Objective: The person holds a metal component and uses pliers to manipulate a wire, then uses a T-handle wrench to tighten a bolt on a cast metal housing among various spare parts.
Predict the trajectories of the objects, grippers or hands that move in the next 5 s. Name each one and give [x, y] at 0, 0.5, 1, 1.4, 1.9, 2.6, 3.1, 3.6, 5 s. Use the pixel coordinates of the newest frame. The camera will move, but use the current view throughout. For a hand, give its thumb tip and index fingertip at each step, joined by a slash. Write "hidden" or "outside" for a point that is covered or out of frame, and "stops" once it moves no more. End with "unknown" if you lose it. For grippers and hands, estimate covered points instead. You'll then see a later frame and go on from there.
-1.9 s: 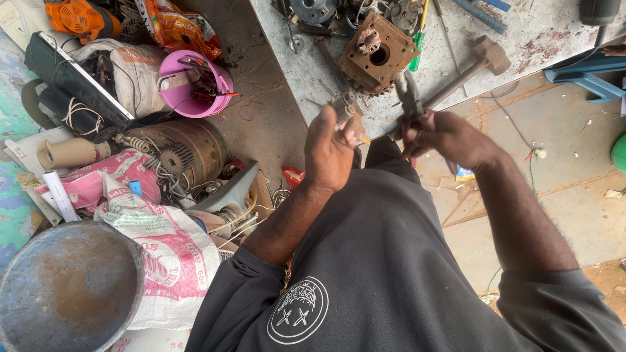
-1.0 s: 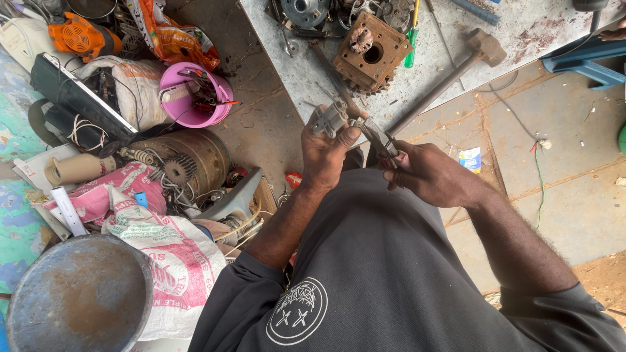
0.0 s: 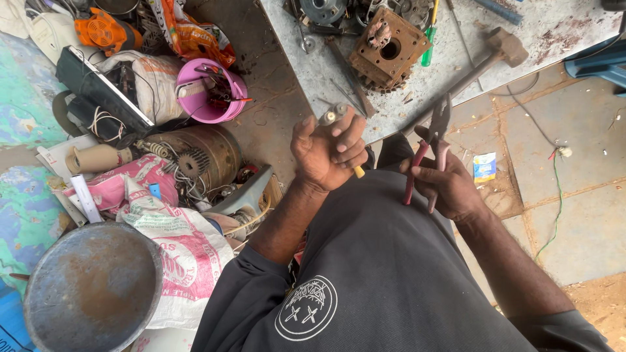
pliers with red-pink handles: [433, 145] [423, 150] [396, 139] [400, 149] [403, 150] [401, 168] [401, 162] [403, 162] [386, 160]
small grey cast metal component: [333, 116] [354, 110] [367, 132] [374, 134] [377, 131] [377, 141] [371, 138] [376, 148] [354, 155]
thin wire with yellow tip: [353, 161] [352, 158] [342, 142] [333, 129] [321, 110] hidden hidden hidden hidden
left hand: [306, 115]/[331, 136] [321, 109]/[363, 107] [336, 126]/[366, 117] [370, 143]/[368, 114] [382, 147]/[377, 113] [379, 151]/[376, 119] [374, 145]/[368, 140] [363, 137]/[358, 157] [337, 151]/[336, 172]
right hand: [418, 170]/[421, 132] [412, 182]/[410, 142] [406, 173]/[402, 116] [394, 189]/[396, 130] [400, 188]/[390, 150] [386, 218]/[388, 179] [388, 201]/[387, 183] [400, 193]/[397, 170] [392, 192]/[385, 171]

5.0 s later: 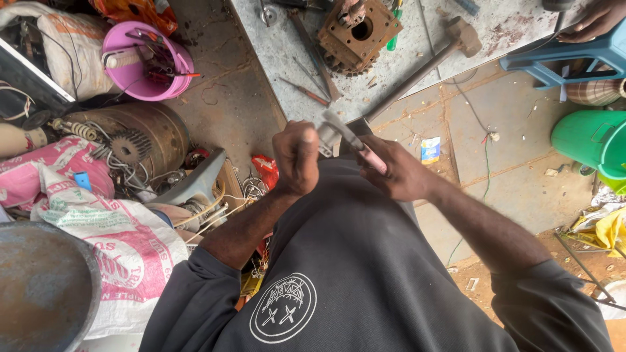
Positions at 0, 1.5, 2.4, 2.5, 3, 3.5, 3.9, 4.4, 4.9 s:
pliers with red-pink handles: [356, 144] [361, 124] [356, 133] [351, 129] [358, 120] [352, 123] [391, 108] [424, 74] [424, 57]
small grey cast metal component: [327, 137] [324, 109] [322, 133] [319, 129] [325, 102] [325, 123] [370, 89] [414, 56] [403, 80]
thin wire with yellow tip: hidden [325, 150] [292, 163] [290, 158] [287, 101] [315, 104] hidden hidden hidden
left hand: [311, 132]/[308, 155] [297, 127]/[303, 101] [310, 110]/[336, 141] [310, 104]/[338, 133] [290, 97]/[314, 95] [304, 94]/[327, 107] [364, 90]/[369, 61] [430, 75]/[401, 25] [393, 55]/[409, 89]
right hand: [362, 176]/[355, 155] [373, 153]/[363, 122] [372, 140]/[380, 110] [384, 148]/[375, 114] [370, 154]/[369, 121] [384, 153]/[377, 114] [396, 141]/[390, 131] [423, 120]/[414, 107] [435, 53]/[442, 15]

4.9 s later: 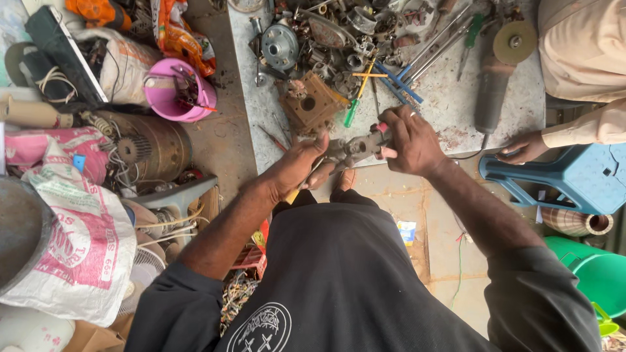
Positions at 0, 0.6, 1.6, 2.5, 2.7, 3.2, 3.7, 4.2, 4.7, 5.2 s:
pliers with red-pink handles: [368, 145] [328, 147] [359, 154] [402, 120] [389, 114] stops
small grey cast metal component: [335, 154] [306, 104] [332, 148] [323, 144] [328, 149] [330, 149] [330, 150] [321, 151] [321, 157] [315, 165]
thin wire with yellow tip: hidden [296, 89] [297, 180] [308, 184] [310, 188] [306, 190] [306, 186] [307, 182] [306, 187] [313, 183]
left hand: [324, 132]/[344, 164] [317, 132]/[316, 101] [325, 131]/[343, 141] [325, 149]/[332, 148] [329, 152]/[333, 150] [334, 153]/[336, 151] [333, 151]/[336, 153] [322, 154]/[329, 147] [321, 163]/[328, 152] [316, 166]/[323, 157]
right hand: [382, 146]/[386, 118] [327, 190]/[321, 175] [367, 176]/[361, 150] [400, 143]/[409, 129] [394, 132]/[396, 121] [348, 148]/[349, 139] [342, 156]/[343, 133] [361, 139]/[361, 127] [350, 166]/[349, 156] [352, 195]/[349, 187]

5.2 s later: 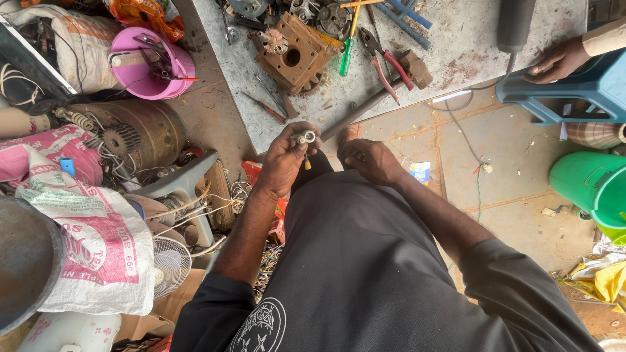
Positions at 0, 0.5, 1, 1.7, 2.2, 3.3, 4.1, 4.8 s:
small grey cast metal component: [304, 139] [312, 144] [304, 133] [305, 140] [297, 134] [308, 125] [303, 134] [311, 136]
thin wire with yellow tip: [306, 159] [320, 162] [317, 156] [323, 144] [320, 146] [329, 144] [328, 146] [335, 142]
left hand: [305, 140]/[311, 129] [310, 144]/[318, 131] [303, 136]/[309, 122] [310, 145]/[309, 127] [294, 138]/[301, 121] [299, 120]/[310, 113] [297, 132]/[302, 119] [295, 133]/[309, 127]
right hand: [350, 161]/[345, 153] [329, 165]/[326, 151] [323, 173]/[321, 163] [330, 146]/[320, 155] [329, 148]/[321, 157] [337, 150]/[326, 159] [332, 154]/[332, 144] [340, 149]/[338, 148]

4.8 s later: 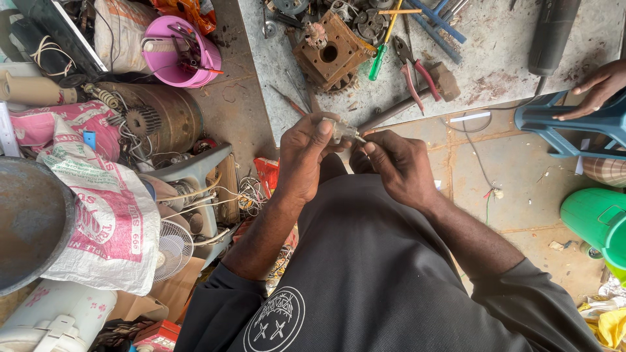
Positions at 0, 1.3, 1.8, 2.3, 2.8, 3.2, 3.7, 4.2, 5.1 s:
small grey cast metal component: [339, 130] [367, 165] [390, 146] [410, 155] [422, 142] hidden hidden hidden [357, 123]
thin wire with yellow tip: [362, 140] hidden [351, 132] [368, 137] hidden hidden hidden hidden hidden
left hand: [325, 125]/[337, 121] [380, 167]/[380, 151] [389, 146]/[384, 125] [409, 154]/[406, 145] [411, 147]/[406, 143] [420, 154]/[412, 151] [414, 149]/[409, 141] [409, 146]/[406, 142] [366, 127]/[380, 102]
right hand: [366, 147]/[363, 146] [340, 102]/[343, 99] [365, 100]/[371, 94] [368, 99]/[376, 94] [377, 101]/[382, 99] [379, 103]/[381, 102] [375, 104]/[377, 103] [364, 107]/[368, 105] [451, 18]/outside

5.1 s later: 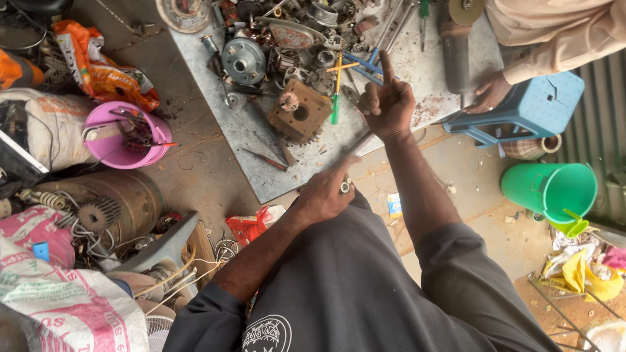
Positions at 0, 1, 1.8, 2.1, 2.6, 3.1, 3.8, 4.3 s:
small grey cast metal component: [345, 186] [337, 159] hidden hidden hidden hidden hidden hidden
thin wire with yellow tip: hidden hidden hidden hidden hidden hidden [357, 207] [359, 189]
left hand: [355, 188]/[361, 163] [346, 164]/[342, 152] [359, 140]/[352, 128] [350, 133]/[345, 130] [305, 173]/[295, 178] [311, 184]/[305, 191] [295, 195]/[296, 203] [306, 201]/[303, 203]
right hand: [396, 79]/[381, 51] [298, 232]/[274, 196] [296, 231]/[269, 188] [304, 201]/[281, 184] [316, 206]/[303, 211] [312, 214]/[301, 219] [317, 191]/[305, 198] [309, 215]/[296, 220]

